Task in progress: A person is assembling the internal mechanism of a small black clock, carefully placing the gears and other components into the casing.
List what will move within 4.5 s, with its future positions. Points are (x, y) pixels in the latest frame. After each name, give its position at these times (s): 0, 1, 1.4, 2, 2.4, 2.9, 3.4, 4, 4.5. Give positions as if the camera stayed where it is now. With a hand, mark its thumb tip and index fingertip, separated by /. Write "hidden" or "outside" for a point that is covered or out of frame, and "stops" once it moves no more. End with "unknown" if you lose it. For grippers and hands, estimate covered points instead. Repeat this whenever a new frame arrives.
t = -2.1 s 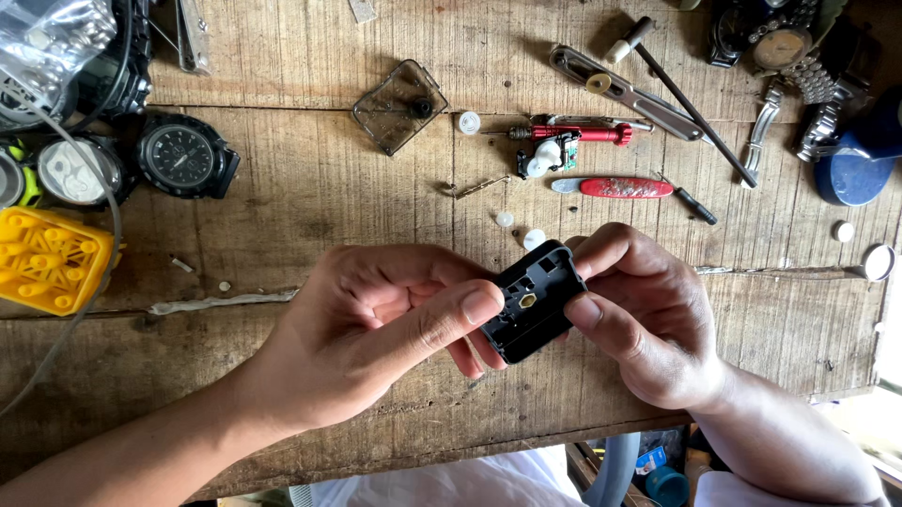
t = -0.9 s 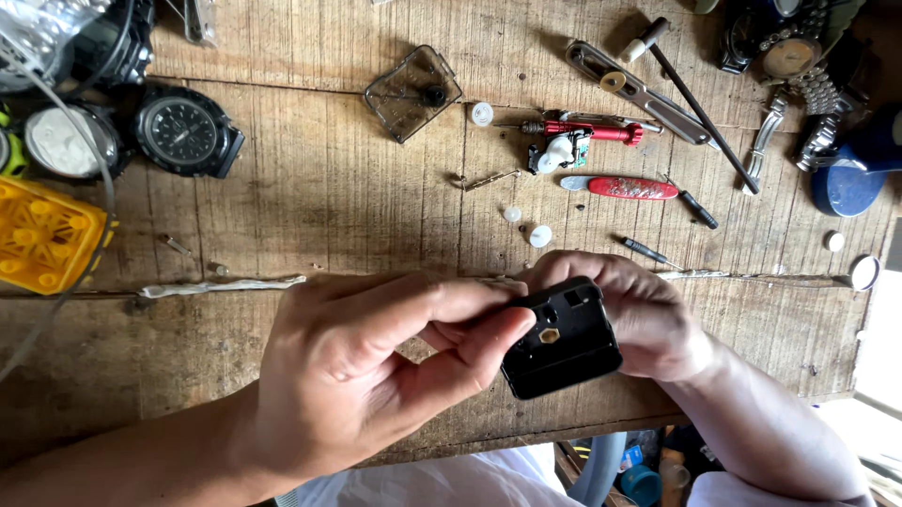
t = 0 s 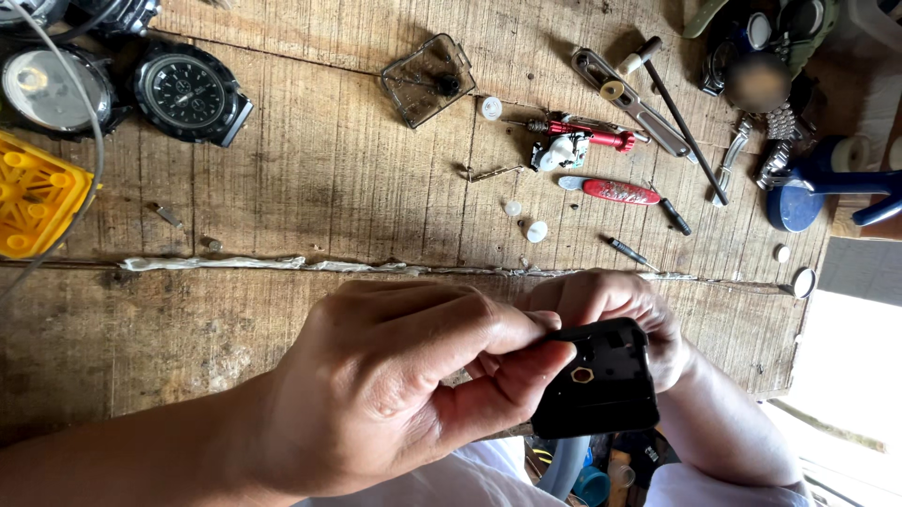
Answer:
black clock casing: (595, 377) (594, 371) (594, 373) (590, 378) (589, 366) (577, 334) (535, 264) (456, 205) (468, 184)
left hand: (561, 355)/(527, 350) (551, 349)/(514, 352) (551, 347)/(509, 357) (550, 355)/(508, 363) (554, 344)/(509, 354) (540, 327)/(496, 338) (492, 247)/(471, 267) (436, 182)/(427, 193) (451, 181)/(442, 185)
right hand: (618, 355)/(583, 334) (588, 357)/(582, 338) (600, 381)/(586, 345) (625, 400)/(591, 338) (587, 363)/(561, 344) (577, 316)/(560, 314) (585, 266)/(578, 243) (545, 221)/(545, 209) (518, 216)/(522, 201)

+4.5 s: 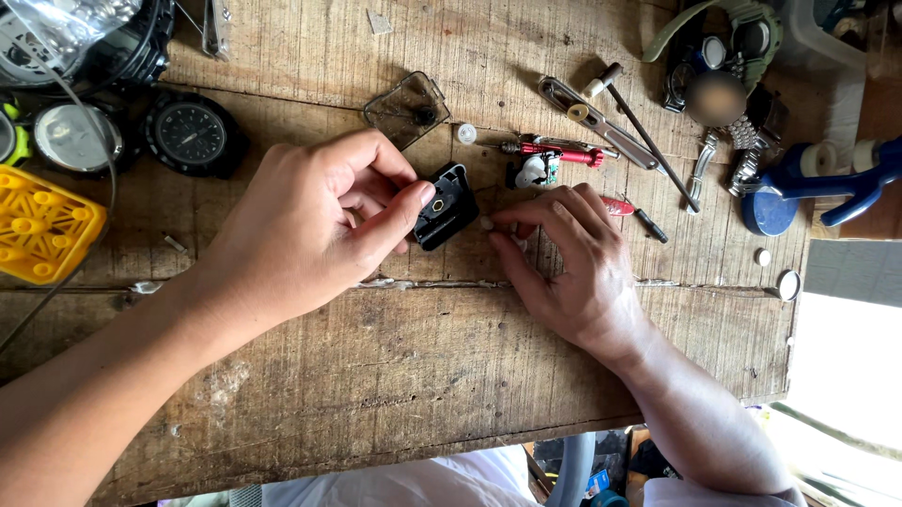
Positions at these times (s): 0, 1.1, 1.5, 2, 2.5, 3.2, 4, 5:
black clock casing: (444, 207) (449, 191) (452, 189) (447, 184) (465, 216) (464, 219) (468, 208) (467, 212)
small translucent gear: (486, 223) (509, 227) (516, 228) stops
white plastic gear: hidden hidden hidden (568, 164) (512, 198) (470, 211) (462, 208) (462, 212)
left hand: (429, 205)/(421, 209) (416, 193)/(418, 197) (417, 196)/(424, 178) (417, 185)/(421, 180) (436, 216)/(442, 210) (448, 219)/(450, 216) (437, 214)/(440, 205) (439, 208)/(441, 206)
right hand: (495, 234)/(498, 220) (531, 220)/(533, 214) (543, 224)/(546, 208) (578, 169)/(580, 160) (513, 213)/(520, 206) (476, 222)/(481, 206) (530, 180)/(533, 156) (532, 173)/(537, 167)

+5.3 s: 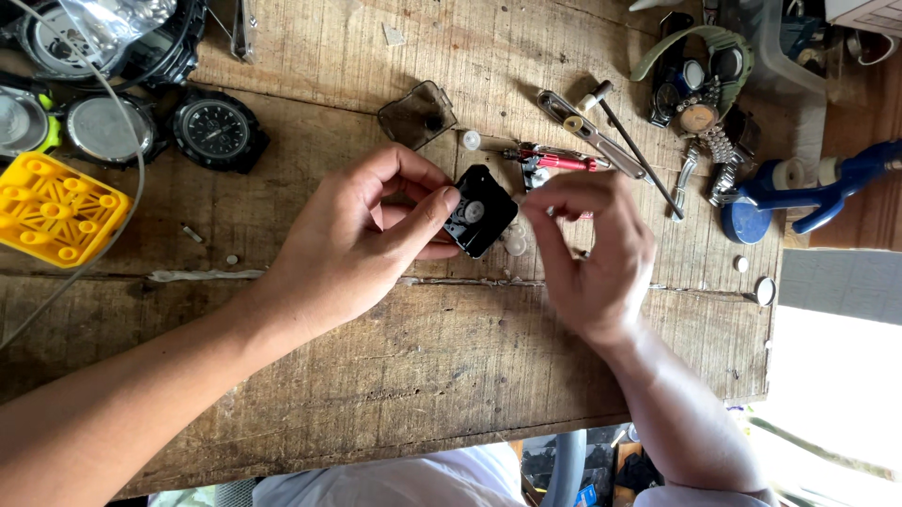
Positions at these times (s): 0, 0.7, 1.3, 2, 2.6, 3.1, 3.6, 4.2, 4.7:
flat white plastic gear: (519, 201) (468, 223) (469, 227) (471, 218) (461, 201) (468, 213) (468, 219) stops
white gear with shaft: (526, 176) (526, 176) (526, 176) (526, 176) (553, 177) (530, 213) (501, 208) (489, 217) (482, 217)
right hand: (534, 203)/(545, 196) (495, 230)/(487, 219) (471, 245)/(482, 222) (521, 227)/(517, 204) (557, 183)/(558, 175) (528, 214)/(535, 197) (506, 212)/(524, 192) (494, 223)/(501, 215) (512, 232)/(504, 209)

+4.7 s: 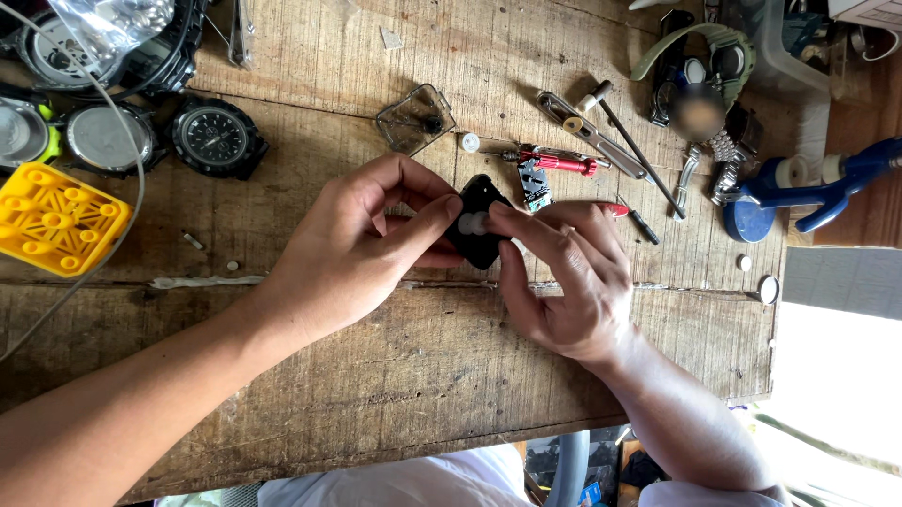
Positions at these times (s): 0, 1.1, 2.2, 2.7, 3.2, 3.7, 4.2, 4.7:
black clock casing: (479, 221) (480, 225) (491, 222) (449, 177) (384, 128) (386, 138) (390, 135) (447, 174)
flat white plastic gear: (467, 224) (467, 226) (474, 221) (432, 175) (366, 127) (366, 134) (371, 130) (430, 169)
white gear with shaft: (481, 223) (481, 223) (495, 225) (455, 179) (388, 131) (390, 139) (388, 135) (448, 173)
bent brownish metal contact strip: hidden hidden hidden (485, 196) (485, 196) (485, 196) (490, 178) (512, 200)
left hand: (455, 218)/(464, 216) (460, 217)/(463, 215) (455, 214)/(500, 174) (445, 207)/(475, 161) (389, 143)/(399, 122) (396, 148)/(408, 124) (378, 137)/(415, 106) (416, 174)/(464, 146)
right hand: (512, 235)/(504, 212) (505, 250)/(524, 206) (467, 284)/(543, 174) (662, 161)/(647, 148) (572, 173)/(566, 156) (516, 196)/(518, 187) (505, 196)/(503, 184) (527, 217)/(540, 204)

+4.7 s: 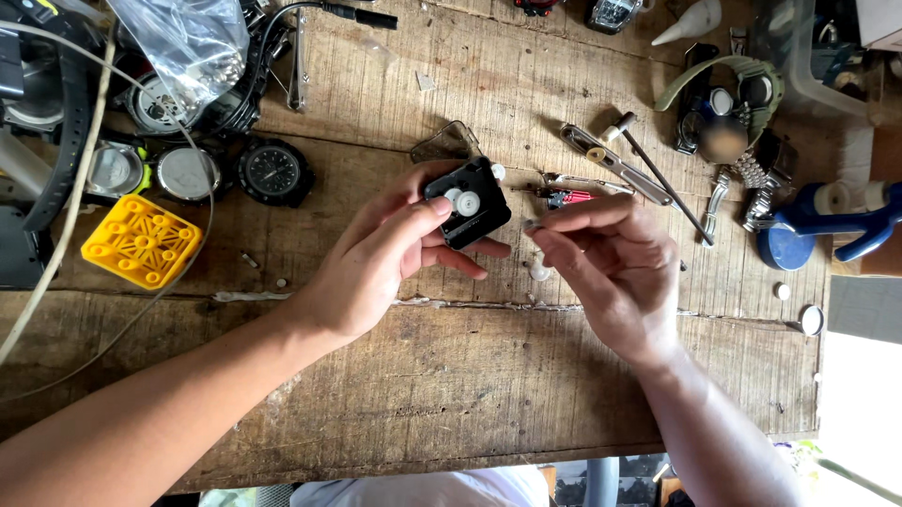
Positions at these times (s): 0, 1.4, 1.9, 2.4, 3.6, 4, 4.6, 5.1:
black clock casing: (468, 203) (477, 223) (475, 227) (481, 227) stops
flat white plastic gear: (452, 199) (467, 225) (467, 227) (471, 229) stops
white gear with shaft: (468, 203) (481, 227) (479, 231) (485, 233) stops
left hand: (440, 204)/(484, 177) (469, 245)/(506, 197) (463, 243)/(503, 197) (478, 262)/(517, 198) (463, 243)/(513, 206) stops
right hand: (544, 242)/(556, 230) (496, 250)/(491, 240) (493, 255)/(480, 245) (499, 251)/(490, 244) (524, 241)/(517, 236) stops

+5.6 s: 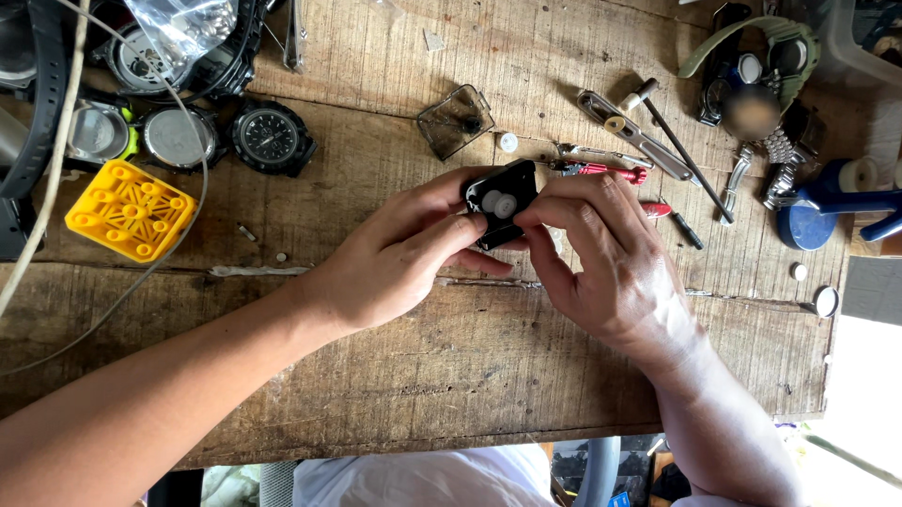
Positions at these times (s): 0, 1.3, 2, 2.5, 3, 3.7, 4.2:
black clock casing: (502, 204) (506, 205) (507, 206) (510, 213) (479, 165) (467, 149) (473, 156)
flat white plastic gear: (492, 201) (495, 203) (496, 204) (497, 209) (464, 161) (449, 149) (454, 156)
white gear with shaft: (505, 206) (509, 208) (510, 209) (511, 215) (481, 166) (467, 154) (472, 159)
silver metal contact strip: (603, 152) (603, 152) (603, 152) (603, 152) (603, 152) (601, 151) (585, 154)
left hand: (486, 219)/(537, 176) (501, 245)/(537, 200) (500, 244)/(539, 190) (502, 246)/(542, 194) (462, 189)/(502, 155) (460, 179)/(486, 126) (465, 187)/(493, 133)
right hand: (535, 220)/(527, 213) (534, 218)/(535, 211) (535, 218)/(534, 208) (544, 217)/(560, 188) (618, 169)/(616, 162) (593, 148)/(584, 136) (575, 153)/(572, 149)

